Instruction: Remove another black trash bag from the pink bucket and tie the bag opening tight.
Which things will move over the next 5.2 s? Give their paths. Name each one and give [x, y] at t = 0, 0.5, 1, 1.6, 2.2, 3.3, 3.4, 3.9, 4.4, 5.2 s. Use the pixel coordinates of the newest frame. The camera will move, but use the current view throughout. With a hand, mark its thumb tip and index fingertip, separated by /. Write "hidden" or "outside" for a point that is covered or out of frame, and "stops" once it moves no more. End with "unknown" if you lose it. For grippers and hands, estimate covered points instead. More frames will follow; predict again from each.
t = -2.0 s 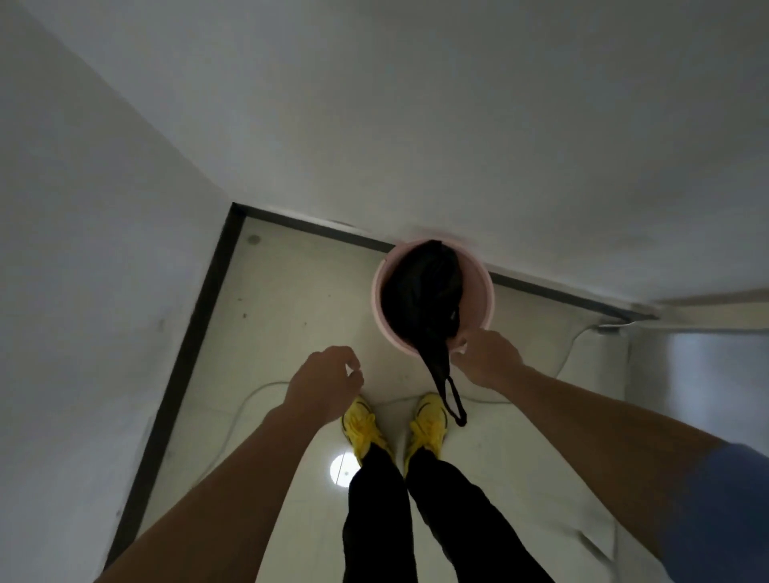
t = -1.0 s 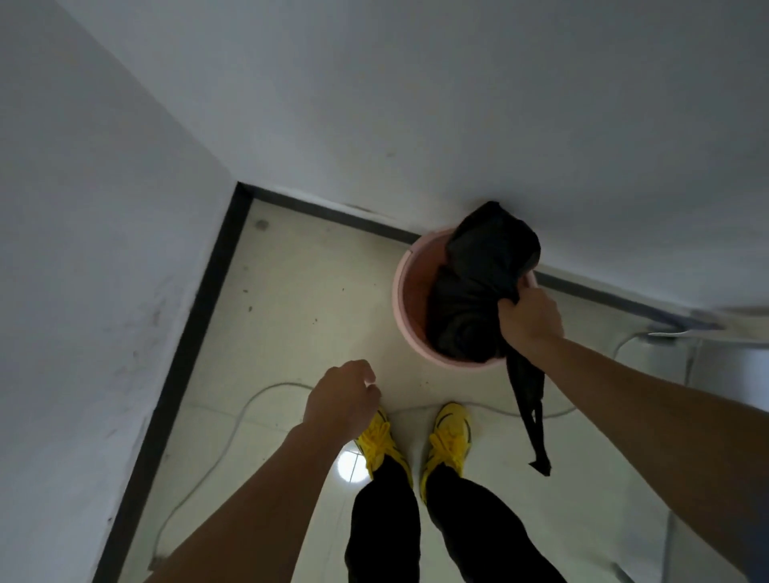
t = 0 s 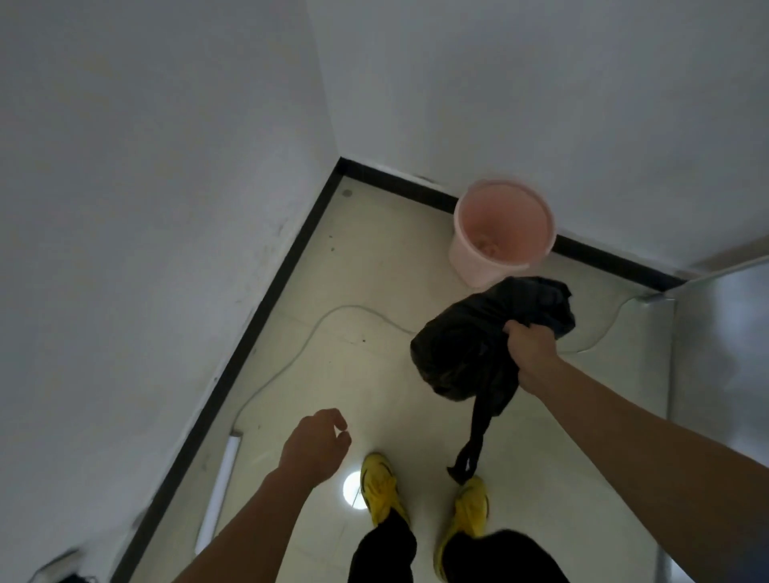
black trash bag: [487, 333] [419, 426] [419, 401] [415, 393] [398, 390] [406, 385] [406, 386] [404, 402] [408, 410] [405, 412]
left hand: [347, 429]/[345, 425] [344, 465]/[343, 462] [417, 430]/[398, 389] [379, 387]/[389, 380] [346, 362]/[353, 353] [366, 363]/[383, 359] [367, 364]/[385, 363] [388, 372]/[394, 380] [391, 386]/[393, 379] [389, 382]/[381, 391]
right hand: [504, 329]/[502, 330] [420, 429]/[416, 427] [445, 361]/[438, 367] [433, 361]/[457, 330] [426, 357]/[423, 357] [441, 353]/[428, 351] [440, 352]/[426, 351] [428, 363]/[422, 366] [414, 385]/[409, 384] [413, 360]/[407, 372]

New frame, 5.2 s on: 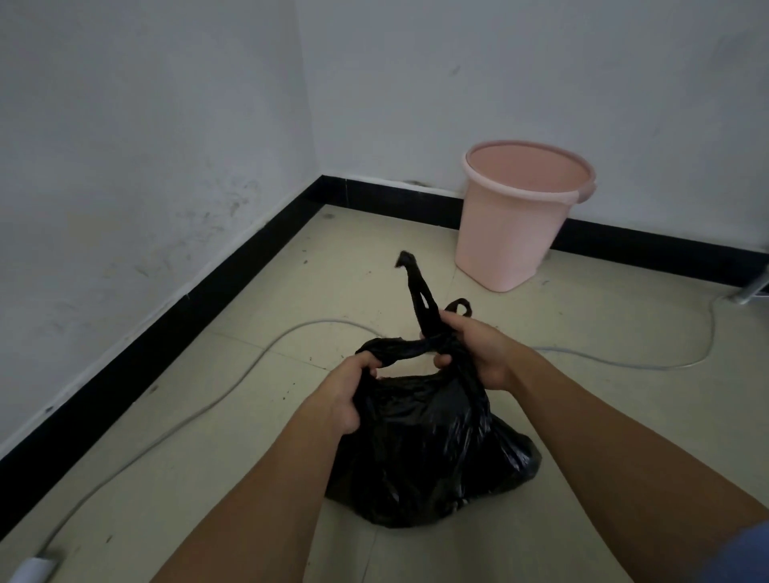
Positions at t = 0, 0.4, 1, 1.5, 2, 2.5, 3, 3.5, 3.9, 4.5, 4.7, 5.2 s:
black trash bag: [424, 447] [422, 445] [422, 443] [415, 431] [415, 416] [430, 400] [418, 410] [409, 413] [409, 402] [409, 431] [403, 436] [396, 440]
left hand: [387, 366]/[372, 377] [384, 354]/[368, 365] [370, 350]/[379, 350] [367, 342]/[380, 338] [315, 364]/[316, 371] [308, 340]/[307, 352] [388, 387]/[373, 386] [380, 371]/[378, 370] [367, 368]/[370, 371] [355, 298]/[359, 297] [317, 291]/[307, 304] [342, 332]/[338, 324]
right hand: [430, 314]/[422, 336] [418, 358]/[429, 356] [425, 329]/[419, 330] [443, 305]/[431, 314] [518, 320]/[499, 334] [553, 344]/[548, 341] [485, 253]/[468, 281] [431, 350]/[432, 339] [425, 299]/[416, 311] [370, 382]/[405, 379] [381, 365]/[403, 372] [404, 355]/[404, 370]

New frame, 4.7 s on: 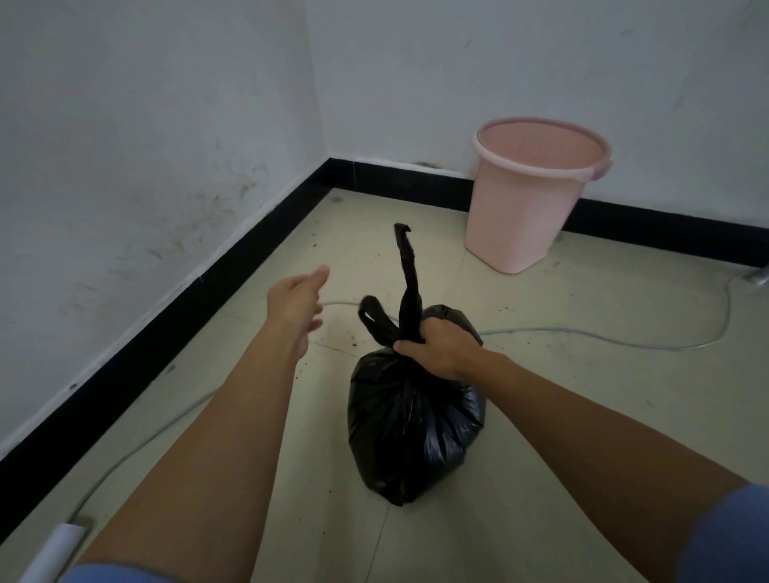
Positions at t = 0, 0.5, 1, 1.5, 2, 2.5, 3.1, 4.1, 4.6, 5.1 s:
black trash bag: [415, 411] [408, 415] [407, 402] [409, 414] [419, 425] [426, 425] [417, 434] [403, 412] [404, 403] [410, 389]
left hand: [329, 269]/[319, 282] [354, 310]/[350, 302] [394, 355]/[398, 356] [407, 359]/[410, 356] [422, 350]/[416, 338] [420, 361]/[442, 338] [402, 366]/[415, 355] [407, 354]/[398, 346] [406, 341]/[409, 340] [382, 347]/[384, 354]
right hand: [393, 343]/[414, 350] [416, 333]/[415, 348] [414, 336]/[414, 337] [437, 318]/[445, 320] [464, 318]/[454, 332] [474, 320]/[464, 330] [461, 322]/[456, 335] [476, 312]/[472, 319] [486, 303]/[491, 311] [498, 317]/[487, 322]

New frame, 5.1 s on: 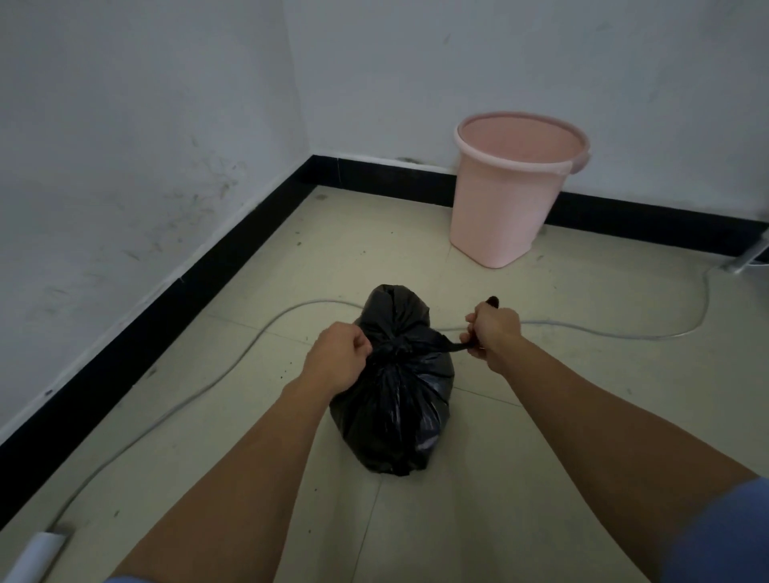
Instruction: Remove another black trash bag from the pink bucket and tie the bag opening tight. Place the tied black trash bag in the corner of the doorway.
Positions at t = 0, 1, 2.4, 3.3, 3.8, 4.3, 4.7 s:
left hand: [364, 344]/[367, 351] [289, 372]/[297, 369] unknown
right hand: [480, 311]/[469, 317] [389, 369]/[411, 360] unknown

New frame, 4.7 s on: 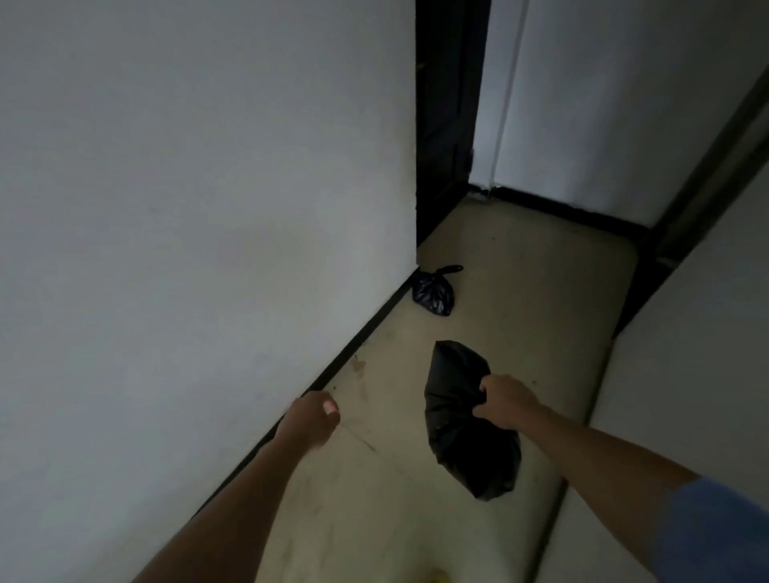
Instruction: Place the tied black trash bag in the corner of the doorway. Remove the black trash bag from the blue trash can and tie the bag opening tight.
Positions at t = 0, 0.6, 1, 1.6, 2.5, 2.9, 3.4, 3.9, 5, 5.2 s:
black trash bag: [469, 421] [464, 312] [442, 298] [416, 316] [412, 319] [412, 319] [412, 319] hidden hidden hidden
left hand: [333, 415]/[337, 418] [388, 266]/[388, 271] [392, 247]/[393, 251] [393, 300]/[394, 302] [395, 258]/[397, 260] [385, 270]/[384, 275] [267, 448]/[266, 457] outside unknown
right hand: [475, 412]/[485, 395] [457, 268]/[467, 263] [441, 254]/[447, 254] [417, 291]/[419, 290] [430, 247]/[432, 250] [414, 236]/[418, 236] [274, 336]/[268, 340] outside unknown

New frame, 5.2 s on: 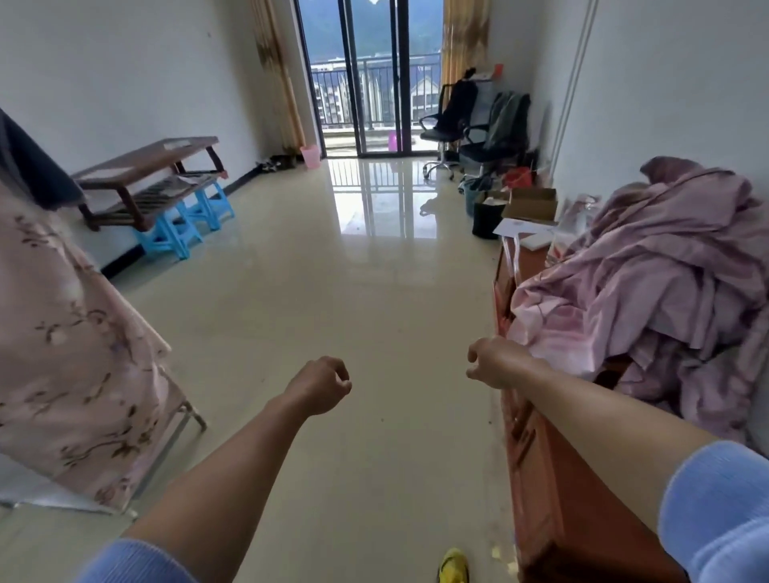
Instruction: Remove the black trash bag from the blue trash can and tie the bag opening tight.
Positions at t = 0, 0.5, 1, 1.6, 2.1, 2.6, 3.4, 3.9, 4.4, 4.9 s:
left hand: [348, 383]/[348, 385] [344, 241]/[343, 245] [361, 172]/[360, 176] [378, 145]/[377, 148] [384, 128]/[383, 129] [403, 123]/[403, 122] [441, 120]/[440, 119] [462, 132]/[462, 130] [472, 164]/[471, 164] [467, 177]/[467, 178]
right hand: [464, 372]/[469, 362] [411, 227]/[414, 226] [406, 174]/[410, 174] [413, 142]/[417, 143] [413, 130]/[417, 132] [430, 132]/[433, 135] [455, 127]/[458, 130] [473, 144]/[474, 148] [476, 174]/[482, 179] [480, 190]/[479, 192]

